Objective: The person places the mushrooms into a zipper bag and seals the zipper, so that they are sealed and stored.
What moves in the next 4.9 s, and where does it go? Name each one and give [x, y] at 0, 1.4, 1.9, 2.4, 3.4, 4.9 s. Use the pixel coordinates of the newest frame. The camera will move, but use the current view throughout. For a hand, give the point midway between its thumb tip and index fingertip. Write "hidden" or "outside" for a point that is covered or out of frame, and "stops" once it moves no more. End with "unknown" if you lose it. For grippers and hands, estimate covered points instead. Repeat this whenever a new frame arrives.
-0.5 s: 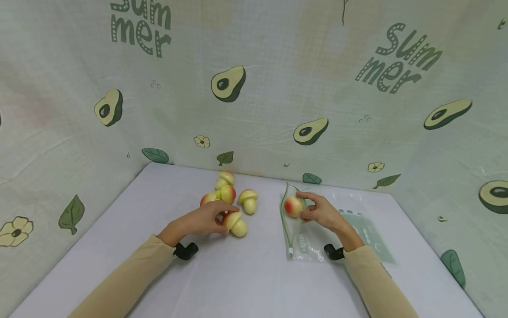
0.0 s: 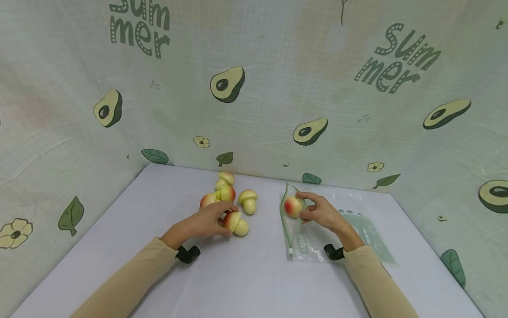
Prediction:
yellow toy mushroom with red cap: [236, 223] [239, 224] [245, 224] [256, 219] [272, 210] [279, 205]
left hand: [234, 225] [239, 226] [245, 226] [256, 221] [274, 211] [281, 206]

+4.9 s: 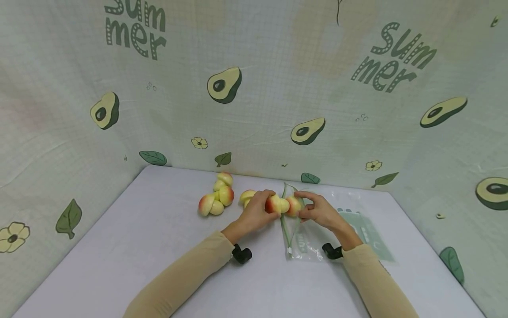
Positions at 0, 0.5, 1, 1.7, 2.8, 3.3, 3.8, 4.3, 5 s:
yellow toy mushroom with red cap: [277, 205] [279, 204] [283, 204] [284, 204] [286, 204] [286, 204] [288, 205] stops
left hand: [279, 206] [281, 206] [285, 205] [287, 204] [289, 204] [287, 205] stops

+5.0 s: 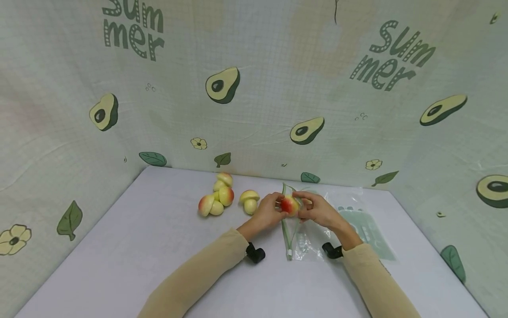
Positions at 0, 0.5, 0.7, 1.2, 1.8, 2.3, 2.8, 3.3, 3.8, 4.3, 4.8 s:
left hand: [288, 208] [291, 208] [291, 208] [288, 209] [286, 214] [283, 216] [276, 216] [266, 211] [253, 210] [250, 205] [255, 202]

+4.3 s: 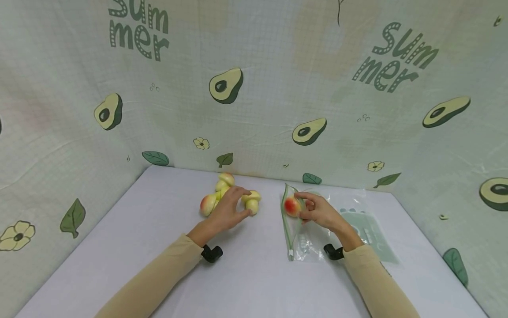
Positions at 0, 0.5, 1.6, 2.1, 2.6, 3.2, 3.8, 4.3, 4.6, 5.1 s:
yellow toy mushroom with red cap: [252, 201] [252, 202] [257, 206] [260, 208] [261, 209] stops
left hand: [251, 205] [257, 202] [261, 206] [260, 207] [261, 209] [262, 210] [263, 211] stops

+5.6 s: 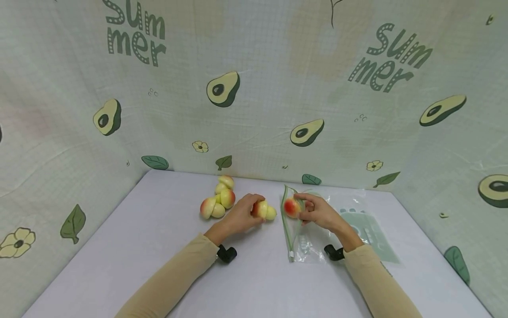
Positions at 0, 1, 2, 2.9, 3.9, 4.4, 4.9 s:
yellow toy mushroom with red cap: [264, 211] [265, 212] [269, 211] [274, 211] [275, 207] [278, 207] [280, 207]
left hand: [266, 212] [266, 213] [271, 212] [275, 213] [277, 208] [279, 209] [282, 209]

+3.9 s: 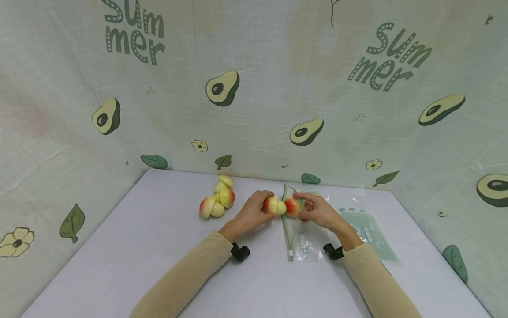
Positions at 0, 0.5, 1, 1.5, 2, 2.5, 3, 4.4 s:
yellow toy mushroom with red cap: [275, 207] [277, 206] [280, 206] [282, 206] [285, 205] [286, 205] [287, 204] [290, 207]
left hand: [276, 208] [279, 208] [281, 208] [285, 208] [287, 207] [288, 206] [290, 205] [289, 209]

